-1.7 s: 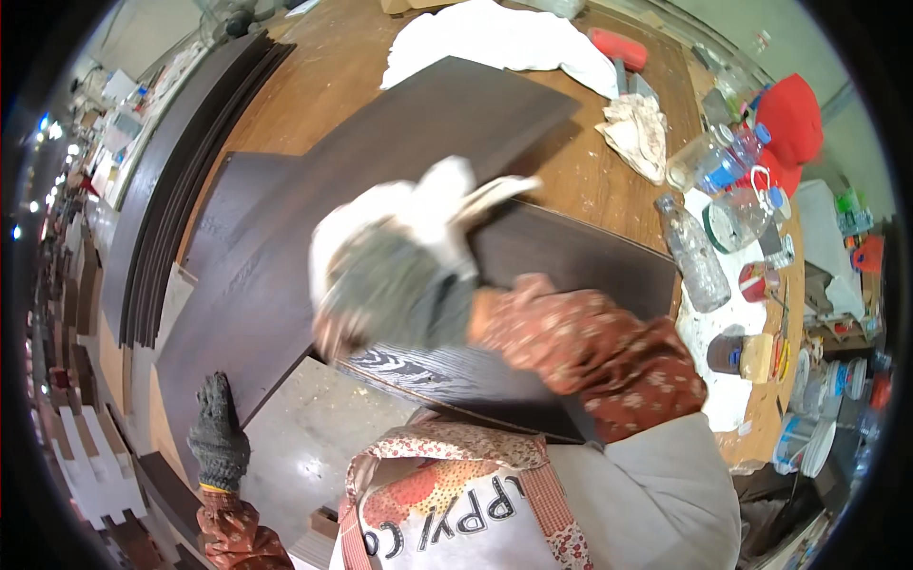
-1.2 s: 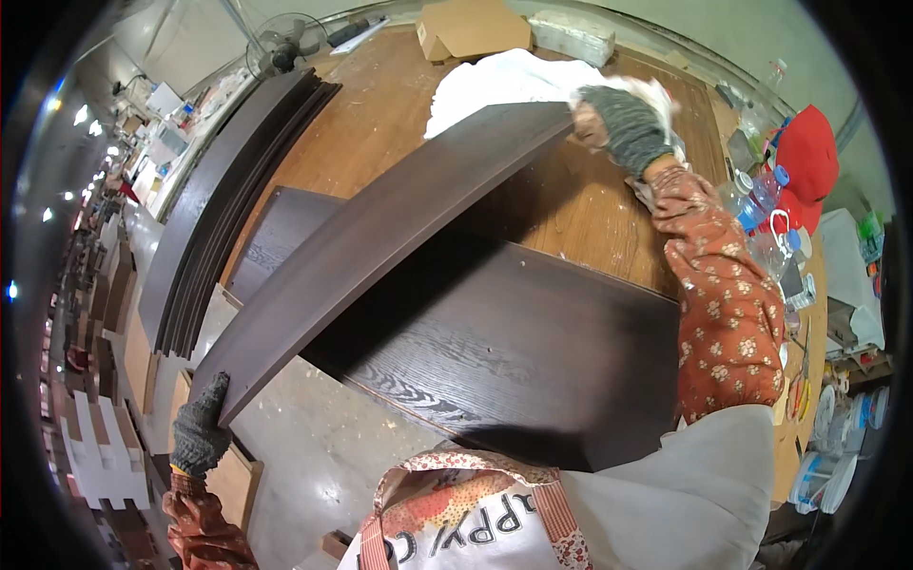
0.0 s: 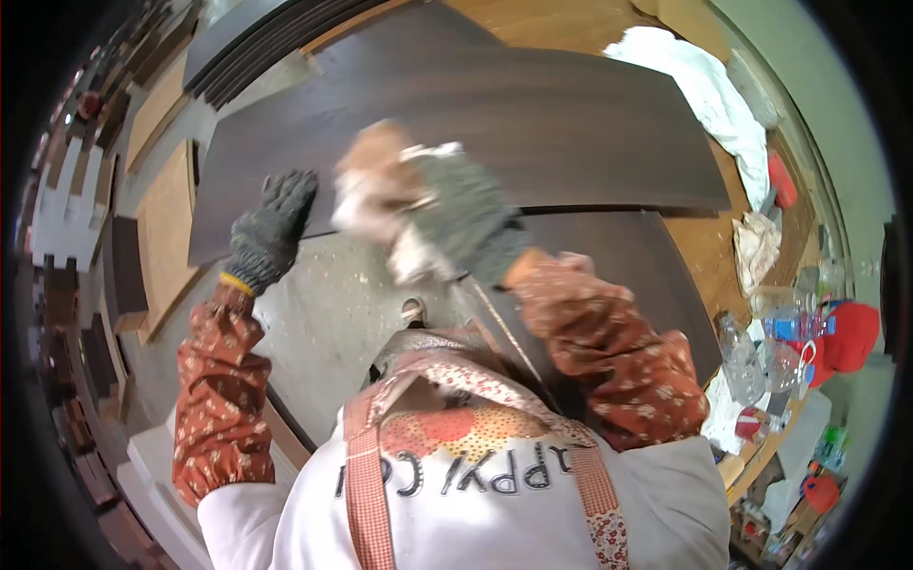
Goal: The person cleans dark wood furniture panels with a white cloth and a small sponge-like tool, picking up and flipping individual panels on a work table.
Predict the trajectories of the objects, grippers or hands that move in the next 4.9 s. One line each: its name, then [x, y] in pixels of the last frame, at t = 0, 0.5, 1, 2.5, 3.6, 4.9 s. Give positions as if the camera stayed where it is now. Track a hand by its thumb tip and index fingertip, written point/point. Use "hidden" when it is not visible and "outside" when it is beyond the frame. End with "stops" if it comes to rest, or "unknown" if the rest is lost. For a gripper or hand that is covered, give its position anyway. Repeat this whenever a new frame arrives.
dark wood panel: [464, 128] [283, 182] [309, 179] [388, 138] [377, 148] [132, 238]
stained white cloth: [388, 197] [485, 174] [212, 371] [240, 218] [251, 244] [212, 285]
left hand: [292, 222]/[302, 188] [238, 246]/[234, 204] [205, 236]/[219, 222] [242, 225]/[224, 229] [258, 258]/[229, 241] [186, 321]/[184, 299]
right hand: [383, 232]/[401, 189] [485, 181]/[505, 156] [220, 355]/[220, 333] [527, 123]/[545, 97] [550, 128]/[559, 103] [204, 309]/[191, 279]

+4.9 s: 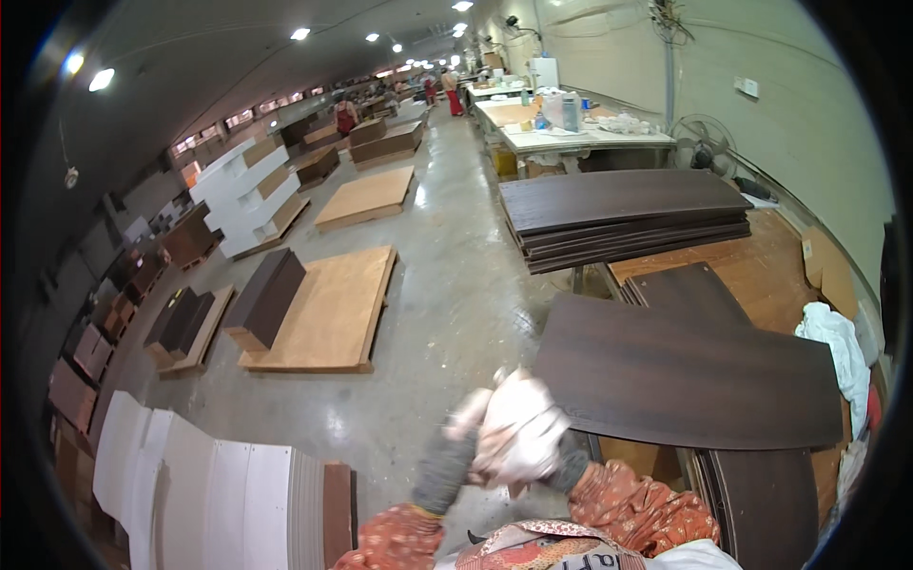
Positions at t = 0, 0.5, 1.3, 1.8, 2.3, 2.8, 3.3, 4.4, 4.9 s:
dark wood panel: [692, 378] [692, 378] [746, 379] [746, 386] [741, 385] [715, 387] [770, 333] [646, 312] [652, 359]
stained white cloth: [514, 427] [769, 395] [521, 428] [782, 419] [735, 436] [826, 430] [803, 401] [568, 310] [727, 413]
left hand: [456, 440]/[454, 418] [485, 375]/[481, 362] [520, 378]/[532, 382] [509, 372]/[510, 379] [497, 360]/[492, 375] [476, 368]/[459, 378] [496, 373]/[473, 379] [553, 404]/[548, 393] [547, 330]/[553, 331]
right hand: [491, 444]/[487, 409] [831, 375]/[820, 377] [538, 445]/[536, 410] [780, 425]/[785, 425] [747, 446]/[755, 421] [835, 429]/[841, 423] [807, 400]/[813, 377] [522, 311]/[519, 288] [736, 408]/[744, 403]

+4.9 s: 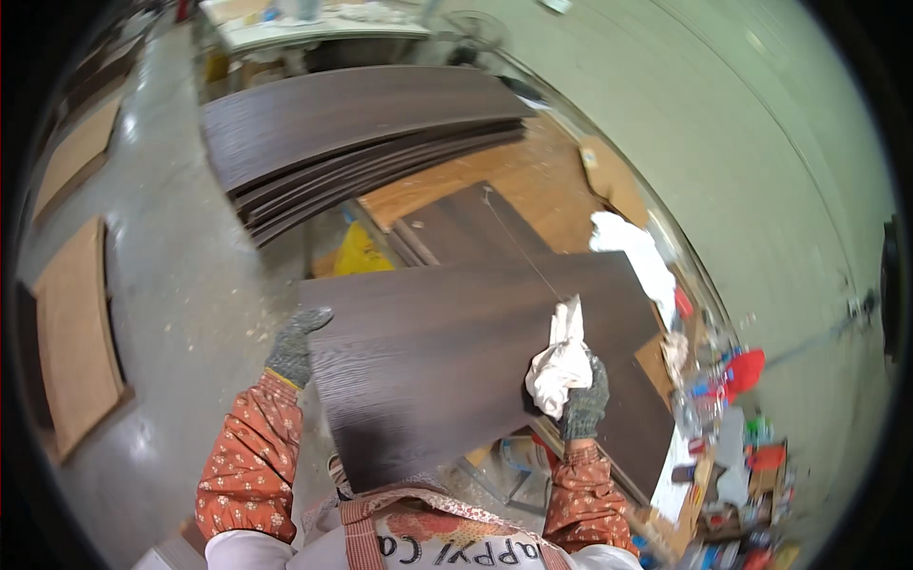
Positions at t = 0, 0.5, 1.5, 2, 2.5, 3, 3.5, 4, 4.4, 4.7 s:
dark wood panel: [478, 349] [493, 276] [539, 294] [557, 327] [678, 330] [595, 279] [521, 252] [494, 235] [497, 242] [489, 250]
stained white cloth: [561, 363] [573, 326] [685, 313] [685, 388] [684, 397] [683, 405] stops
left hand: [314, 319]/[320, 314] [294, 244]/[293, 212] [245, 133]/[222, 105] [234, 155]/[194, 174] [140, 184]/[87, 152] [122, 205]/[93, 169] [189, 178]/[162, 149] [357, 121]/[356, 94] [422, 224]/[421, 185] [381, 279]/[379, 229]
right hand: [573, 362]/[577, 351] [573, 336]/[607, 307] [687, 283]/[687, 259] [705, 369]/[707, 366] [687, 419]/[694, 411] [679, 415]/[688, 407] [635, 373]/[648, 369] [536, 407]/[556, 394] [627, 400]/[640, 383] [615, 403]/[629, 384]

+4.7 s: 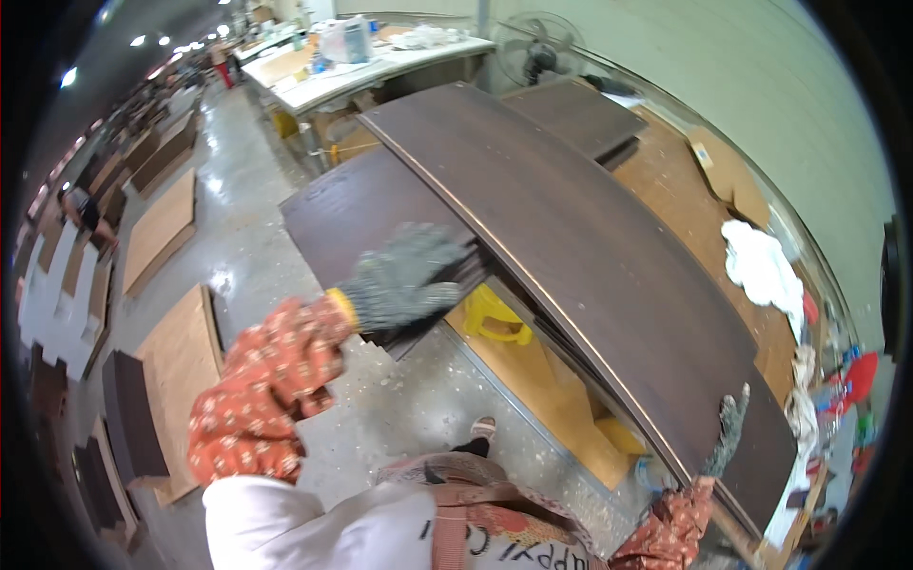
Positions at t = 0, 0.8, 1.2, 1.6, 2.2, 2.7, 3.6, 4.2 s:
dark wood panel: [585, 256] [526, 287] [510, 252] [496, 225] [481, 212] [485, 210] [470, 108] [470, 108]
left hand: [450, 290]/[448, 244] [402, 224]/[407, 180] [415, 164]/[431, 141] [437, 133]/[446, 115] [348, 164]/[364, 169] [400, 145]/[410, 115] [582, 253]/[595, 226] [675, 462]/[700, 469]
right hand: [724, 415]/[740, 392] [600, 461]/[625, 447] [511, 433]/[519, 414] [350, 331]/[373, 351] [377, 307]/[439, 311] [380, 327]/[419, 306] [541, 514]/[558, 505] [668, 485]/[684, 478]

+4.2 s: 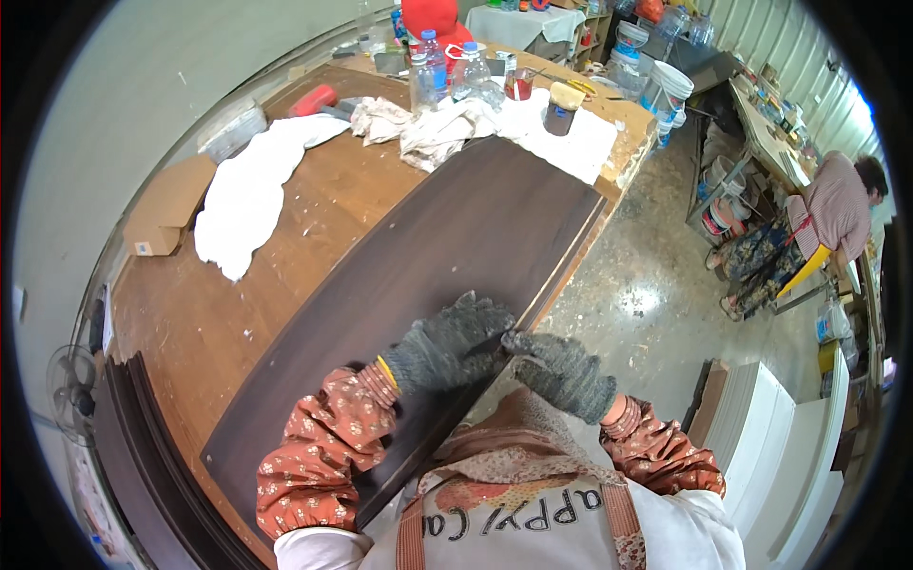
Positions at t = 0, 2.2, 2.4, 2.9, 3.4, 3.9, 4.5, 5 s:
stained white cloth: [447, 131] [254, 526] [325, 372] [203, 482] outside [437, 524] [474, 502] outside
small yellow sponge: [566, 95] [566, 95] [566, 95] [566, 95] [545, 116] [545, 96] [420, 216] outside
left hand: [486, 357]/[499, 316] [267, 502]/[261, 515] [348, 348]/[347, 349] [232, 480]/[226, 478] [270, 557]/[265, 558] [452, 540]/[429, 542] [499, 517]/[443, 513] outside
right hand: [517, 373]/[510, 345] [556, 184]/[549, 172] [555, 178]/[551, 166] [540, 195]/[544, 184] [549, 132]/[561, 104] [543, 102]/[544, 85] [422, 183]/[389, 206] [304, 555]/[266, 548]

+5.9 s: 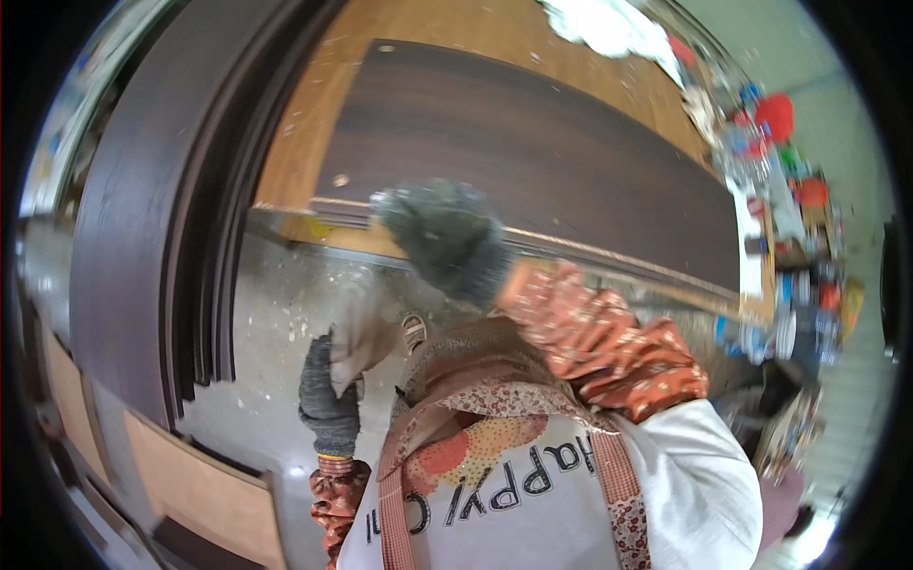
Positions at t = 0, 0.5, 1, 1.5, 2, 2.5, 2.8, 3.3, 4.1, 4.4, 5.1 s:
stained white cloth: [357, 335] [325, 151] [396, 162] [499, 186] [573, 212] [710, 268] [715, 284] [495, 247] [588, 251] [599, 237] [634, 297]
small yellow sponge: [382, 221] [608, 268] [721, 305] [732, 319] [739, 331] [745, 340] [736, 353] [744, 279] [743, 248] [733, 221] [724, 217]
dark wood panel: [549, 157] [549, 157] [549, 157] [549, 157] [549, 157] [549, 157] [549, 157] [549, 157] [549, 157] [624, 199] [624, 233]
left hand: [350, 370]/[326, 340] [305, 200]/[267, 168] [394, 199]/[364, 168] [496, 219]/[470, 186] [568, 256]/[551, 214] [699, 299]/[715, 280] [716, 310]/[727, 298] [481, 257]/[490, 222] [576, 275]/[586, 254] [593, 277]/[584, 237] [648, 327]/[636, 309]
right hand: [408, 236]/[391, 203] [587, 281]/[596, 258] [695, 306]/[710, 292] [655, 285]/[658, 281] [666, 281]/[669, 270] [726, 342]/[738, 341] [724, 355]/[732, 354] [737, 282]/[745, 274] [732, 253]/[746, 250] [730, 223]/[726, 210] [717, 209]/[712, 188]

